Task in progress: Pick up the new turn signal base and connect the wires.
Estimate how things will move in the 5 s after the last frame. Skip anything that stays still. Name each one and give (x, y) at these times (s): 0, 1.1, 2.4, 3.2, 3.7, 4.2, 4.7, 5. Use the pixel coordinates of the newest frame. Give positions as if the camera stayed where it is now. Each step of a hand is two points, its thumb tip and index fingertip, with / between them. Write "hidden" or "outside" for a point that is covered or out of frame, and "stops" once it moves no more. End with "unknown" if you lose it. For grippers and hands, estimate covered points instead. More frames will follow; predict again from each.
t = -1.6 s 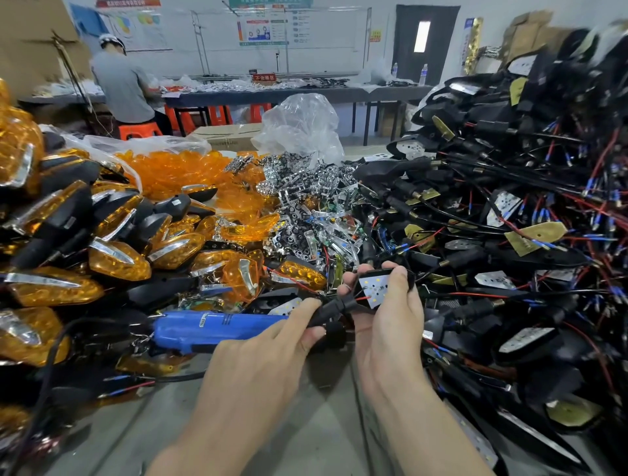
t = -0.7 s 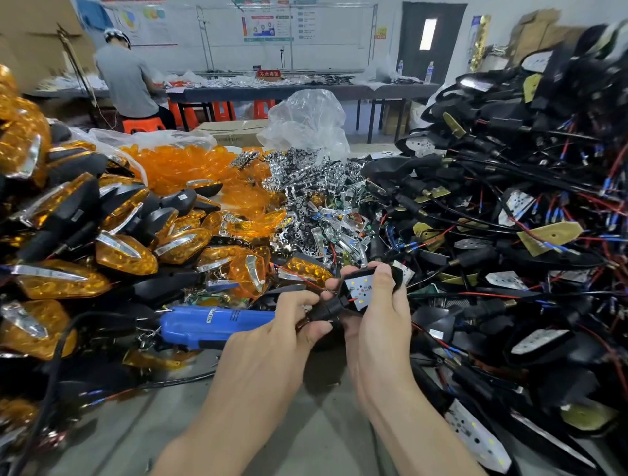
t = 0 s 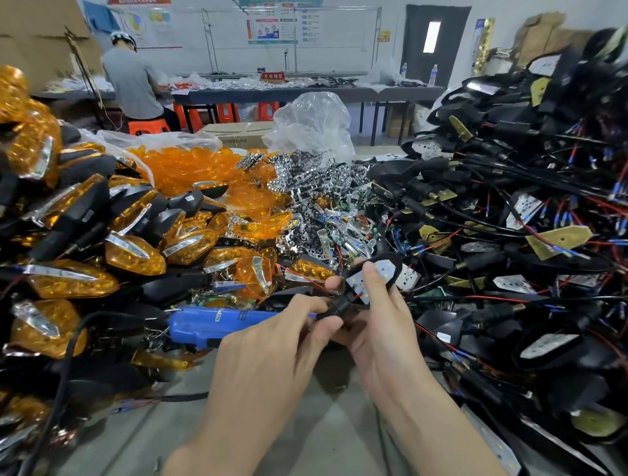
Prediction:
black turn signal base with LED board and cable: (363, 287) (390, 281) (380, 279) stops
chrome perforated reflector: hidden hidden (289, 243) (260, 252) (249, 272) (269, 262) (278, 230) (271, 248)
left hand: (336, 316)/(327, 312) (279, 224)/(272, 220) (273, 269)/(286, 254) (249, 246)/(260, 250) (259, 258)/(260, 246) (273, 264)/(264, 248) (257, 235)/(262, 231) (259, 233)/(260, 222)
right hand: (361, 263)/(347, 263) (400, 255)/(374, 263) (387, 250)/(371, 246) (387, 249)/(365, 252) stops

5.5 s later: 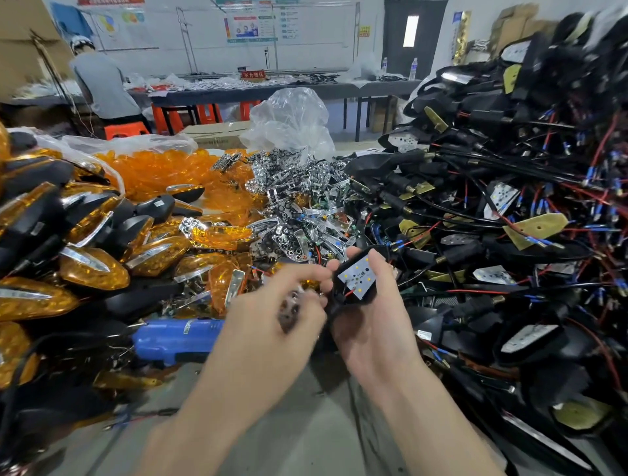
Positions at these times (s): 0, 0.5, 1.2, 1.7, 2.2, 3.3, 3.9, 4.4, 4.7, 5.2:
black turn signal base with LED board and cable: (353, 280) (350, 279) (349, 282) (347, 282) (343, 282) (360, 282) (360, 282) (366, 277) (367, 273) (364, 270)
chrome perforated reflector: (290, 306) (314, 319) (309, 318) (310, 325) (312, 325) (247, 271) (266, 277) (306, 267) (329, 283) (329, 277)
left hand: (314, 294)/(336, 283) (331, 315)/(343, 266) (329, 312)/(346, 281) (329, 306)/(349, 280) (326, 306)/(345, 272) (244, 244)/(256, 250) (259, 254)/(278, 257) (328, 295)/(324, 259) (348, 305)/(337, 261) (349, 302)/(329, 260)
right hand: (364, 250)/(344, 254) (351, 250)/(331, 256) (352, 255)/(332, 257) (351, 252)/(333, 257) (346, 254)/(326, 260) (367, 252)/(348, 251) (367, 253)/(350, 251) (379, 249)/(359, 247) (377, 247)/(359, 246) (375, 250)/(354, 245)

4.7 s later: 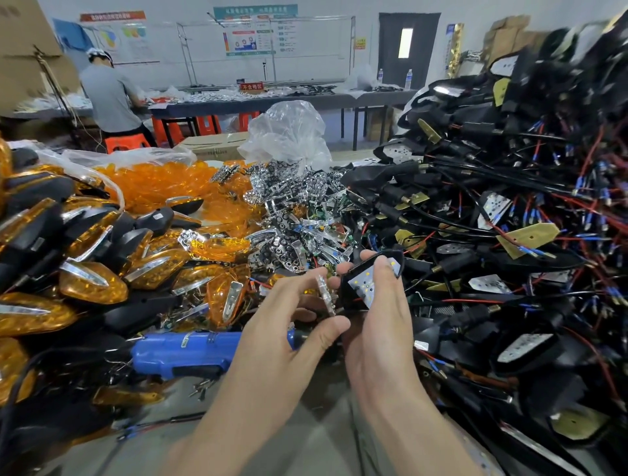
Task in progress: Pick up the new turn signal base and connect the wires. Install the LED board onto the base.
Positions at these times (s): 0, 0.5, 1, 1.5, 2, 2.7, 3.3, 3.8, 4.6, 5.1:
black turn signal base with LED board and cable: (363, 284) (360, 281) (354, 279) (362, 293) (364, 292) (357, 292) (348, 283) (355, 284) (377, 281) (380, 283)
chrome perforated reflector: (326, 294) (325, 289) (329, 286) (345, 277) (344, 276) (341, 278) (320, 266) (324, 269) (292, 265) (288, 262)
left hand: (345, 317)/(333, 273) (345, 314)/(325, 272) (344, 308)/(325, 271) (354, 307)/(341, 252) (354, 305)/(335, 253) (336, 306)/(325, 256) (315, 293)/(316, 260) (326, 300)/(322, 263) (309, 288)/(303, 273) (311, 286)/(302, 277)
right hand: (373, 258)/(355, 258) (371, 261)/(350, 257) (354, 262)/(346, 247) (353, 251)/(345, 253) (367, 256)/(322, 258) (370, 254)/(325, 251) (377, 255)/(333, 257) (349, 259)/(343, 256) (380, 251)/(370, 248) (381, 252)/(373, 251)

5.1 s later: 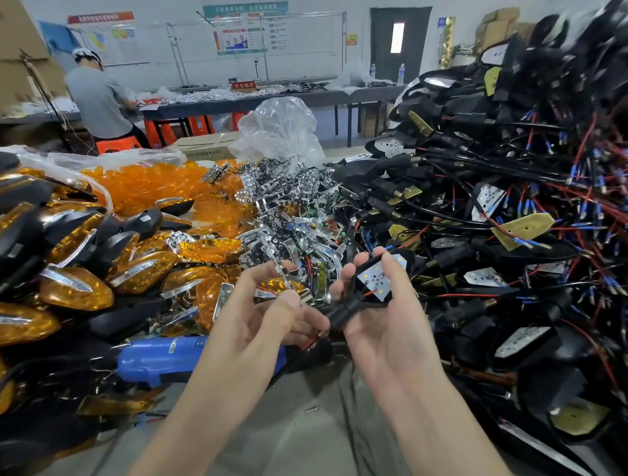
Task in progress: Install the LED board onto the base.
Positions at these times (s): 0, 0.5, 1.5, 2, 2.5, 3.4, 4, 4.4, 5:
black turn signal base with LED board and cable: (373, 281) (367, 280) (348, 276) (361, 262) (370, 276) (348, 286) (397, 284) (387, 285) (393, 282)
chrome perforated reflector: (276, 262) (272, 262) (314, 291) (332, 283) (349, 277) (351, 279) (417, 265) (402, 266) (407, 265)
left hand: (300, 286)/(292, 278) (288, 300)/(288, 273) (330, 325)/(316, 283) (342, 311)/(329, 263) (335, 308)/(330, 261) (327, 303)/(344, 285) (342, 340)/(351, 347) (340, 338)/(359, 346) (336, 342)/(356, 339)
right hand: (373, 249)/(365, 248) (370, 250)/(363, 249) (344, 255)/(328, 254) (343, 260)/(331, 241) (341, 257)/(333, 250) (334, 260)/(316, 261) (400, 240)/(404, 234) (383, 245)/(388, 233) (391, 243)/(391, 231)

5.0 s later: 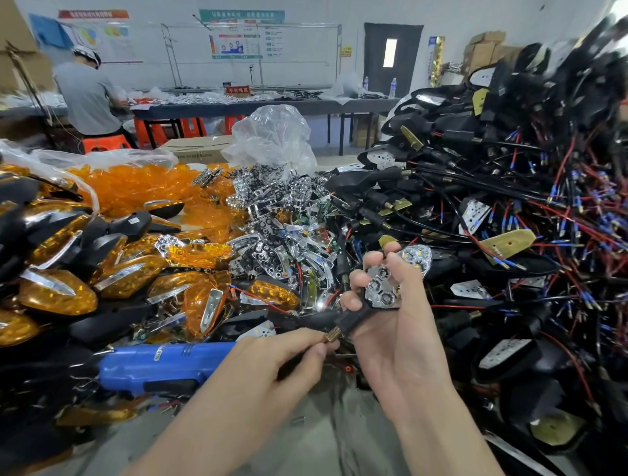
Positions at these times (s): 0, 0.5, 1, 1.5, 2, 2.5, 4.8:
black turn signal base with LED board and cable: (383, 292) (381, 290) (380, 290) (341, 292) (330, 301) (328, 299) hidden
chrome perforated reflector: (396, 277) (395, 276) (394, 277) (340, 288) (329, 297) (327, 297) hidden
left hand: (326, 351)/(346, 348) (331, 350)/(339, 335) (335, 352)/(344, 345) (327, 319)/(339, 310) (308, 304)/(327, 317) (308, 304)/(320, 340) unknown
right hand: (382, 254)/(382, 243) (375, 251)/(377, 246) (374, 254)/(378, 248) (308, 268)/(295, 274) (304, 270)/(291, 290) (303, 278)/(280, 286) unknown

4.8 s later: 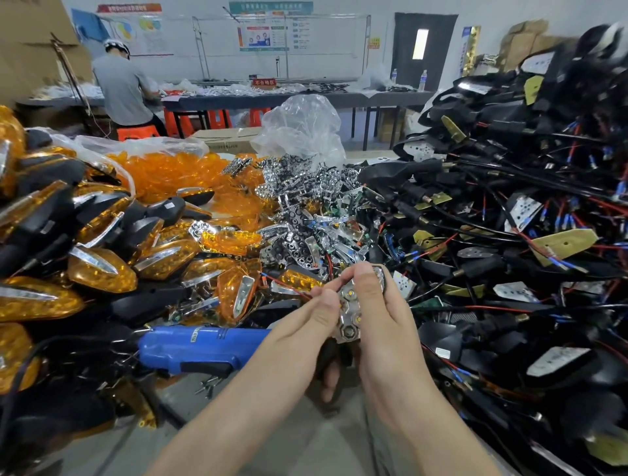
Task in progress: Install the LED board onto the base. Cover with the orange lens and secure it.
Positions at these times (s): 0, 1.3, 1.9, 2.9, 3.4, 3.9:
black turn signal base with LED board and cable: hidden (350, 282) (372, 297) (350, 320) (360, 308) (375, 277)
chrome perforated reflector: hidden (350, 277) (386, 282) (359, 289) (368, 285) (377, 273)
orange lens: hidden hidden hidden (323, 274) (278, 274) (315, 292)

